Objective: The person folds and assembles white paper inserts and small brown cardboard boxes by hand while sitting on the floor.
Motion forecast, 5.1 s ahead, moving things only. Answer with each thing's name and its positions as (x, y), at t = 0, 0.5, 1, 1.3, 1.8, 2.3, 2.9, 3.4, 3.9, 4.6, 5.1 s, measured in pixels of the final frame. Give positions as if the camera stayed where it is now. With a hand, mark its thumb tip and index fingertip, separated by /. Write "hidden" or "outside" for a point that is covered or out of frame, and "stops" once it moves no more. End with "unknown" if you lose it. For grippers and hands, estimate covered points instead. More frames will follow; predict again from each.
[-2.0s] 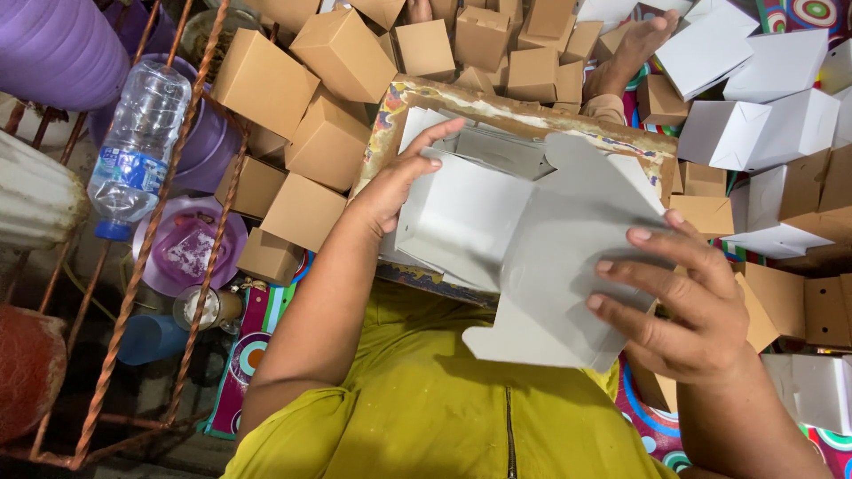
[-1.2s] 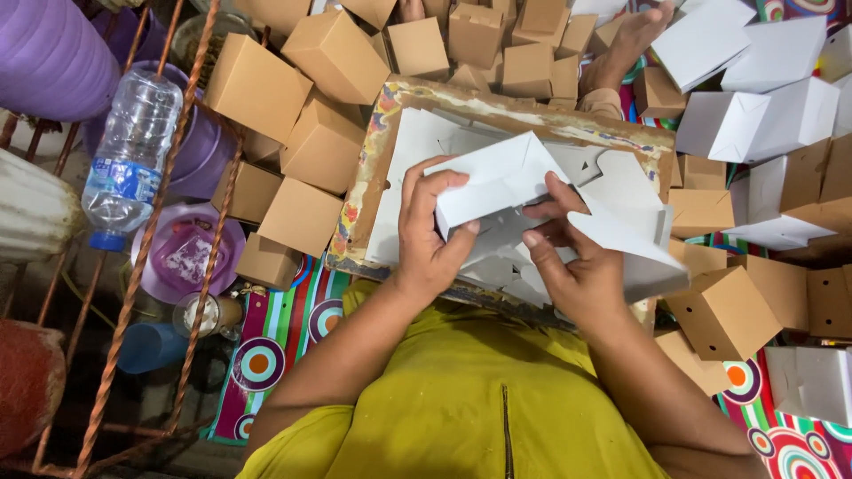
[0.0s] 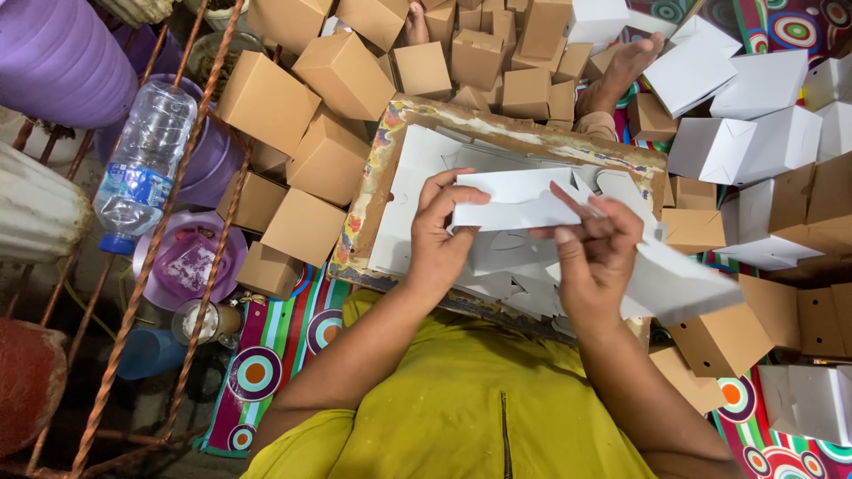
white paper box: (566, 237) (570, 239) (571, 239) (569, 233) (558, 220) (569, 225) (534, 168) (556, 178) (558, 180) (540, 216) (528, 229)
left hand: (475, 218)/(482, 202) (485, 228)/(492, 215) (485, 233)/(488, 223) (476, 228)/(481, 219) (472, 215)/(468, 198) (500, 263)/(507, 210) (439, 181)/(432, 166) (454, 193)/(443, 170) (469, 196)/(434, 156) (505, 260)/(513, 254) (470, 219)/(468, 225)
right hand: (563, 227)/(592, 202) (555, 231)/(599, 212) (565, 232)/(595, 224) (552, 241)/(606, 207) (533, 259)/(538, 263) (519, 241)/(521, 263) (596, 230)/(590, 196) (550, 243)/(537, 232) (548, 242)/(539, 244) (537, 260)/(534, 251) (609, 222)/(603, 211)

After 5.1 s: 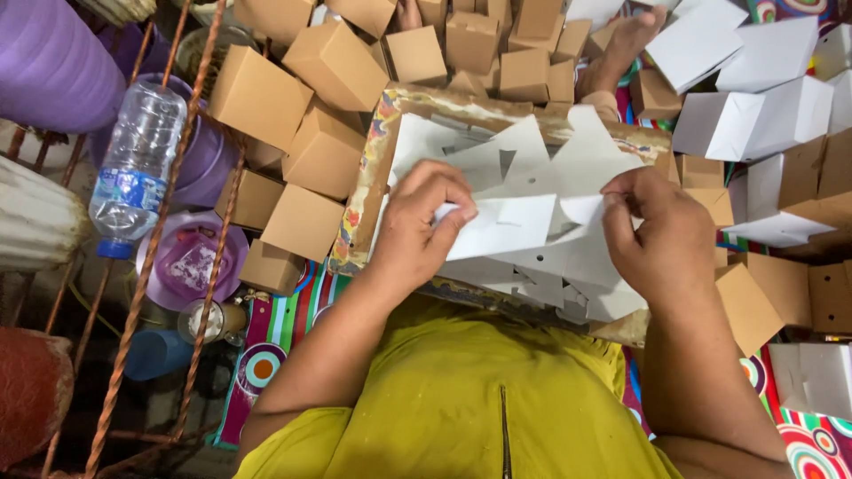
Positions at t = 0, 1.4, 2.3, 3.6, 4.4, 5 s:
white paper box: (532, 213) (510, 193) (550, 204) (564, 127) stops
white paper box: (718, 125) (718, 125) (718, 125) (714, 90) (605, 192) (596, 203)
left hand: (471, 206)/(469, 212) (395, 188)/(405, 198) (466, 242)/(491, 203) (487, 263)/(492, 194) (520, 225)/(511, 182) (510, 220)/(507, 183)
right hand: (617, 202)/(611, 191) (572, 205)/(568, 209) (549, 250)/(558, 204) (704, 105)/(767, 64) (656, 194)/(655, 163) (647, 210)/(643, 178)

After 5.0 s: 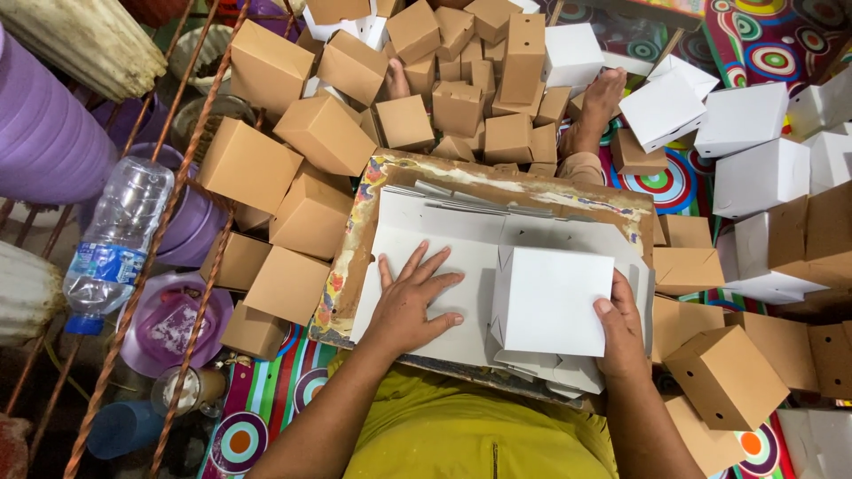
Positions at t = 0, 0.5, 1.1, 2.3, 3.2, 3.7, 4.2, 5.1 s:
white paper box: (552, 301) (556, 304) (556, 290) (547, 281) (479, 253) (475, 267) (527, 307) (513, 331)
left hand: (465, 319)/(463, 278) (460, 316)/(463, 281) (456, 310)/(460, 282) (490, 321)/(523, 319) (461, 303)/(427, 234) (461, 311)/(427, 246) (528, 365)/(498, 309) (493, 346)/(484, 266)
right hand: (606, 306)/(603, 269) (607, 309)/(605, 270) (610, 292)/(617, 258) (607, 303)/(623, 257) (811, 310)/(786, 246) (679, 267)/(742, 216) (550, 328)/(580, 246) (529, 364)/(571, 250)

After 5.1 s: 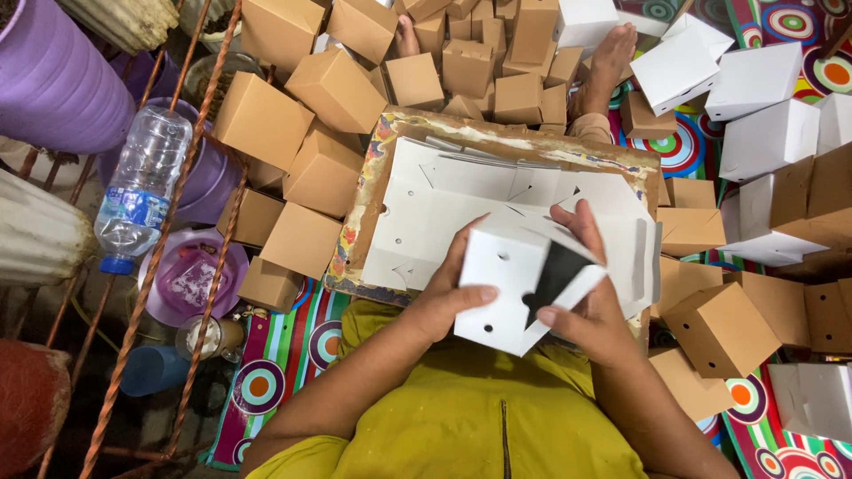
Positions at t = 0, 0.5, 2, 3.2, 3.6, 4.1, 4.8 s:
white paper box: (522, 283) (529, 285) (520, 260) (514, 218) (543, 225) (561, 251) (567, 257)
left hand: (501, 299)/(492, 222) (486, 288)/(483, 229) (459, 211)/(453, 193) (415, 201)/(423, 171) (452, 218)/(466, 192) (477, 232)/(492, 215) (484, 222)/(493, 215)
right hand: (536, 317)/(583, 204) (545, 320)/(592, 202) (595, 299)/(596, 277) (624, 254)/(660, 242) (530, 252)/(534, 237) (549, 238)/(542, 258) (593, 234)/(580, 207)

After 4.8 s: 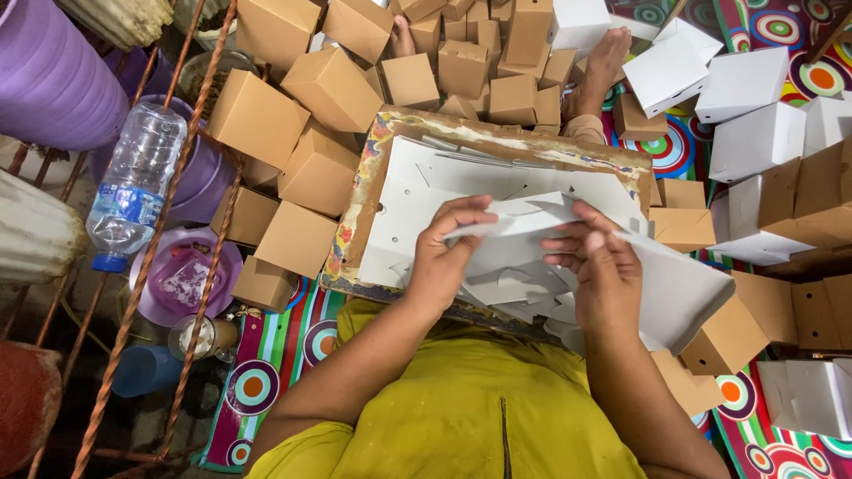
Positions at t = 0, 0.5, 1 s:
white paper box: (566, 259) (554, 250) (550, 219)
left hand: (483, 224)/(492, 217) (425, 195)/(438, 180) (488, 236)/(504, 221)
right hand: (591, 236)/(579, 209) (516, 303)/(499, 284) (539, 278)/(523, 273)

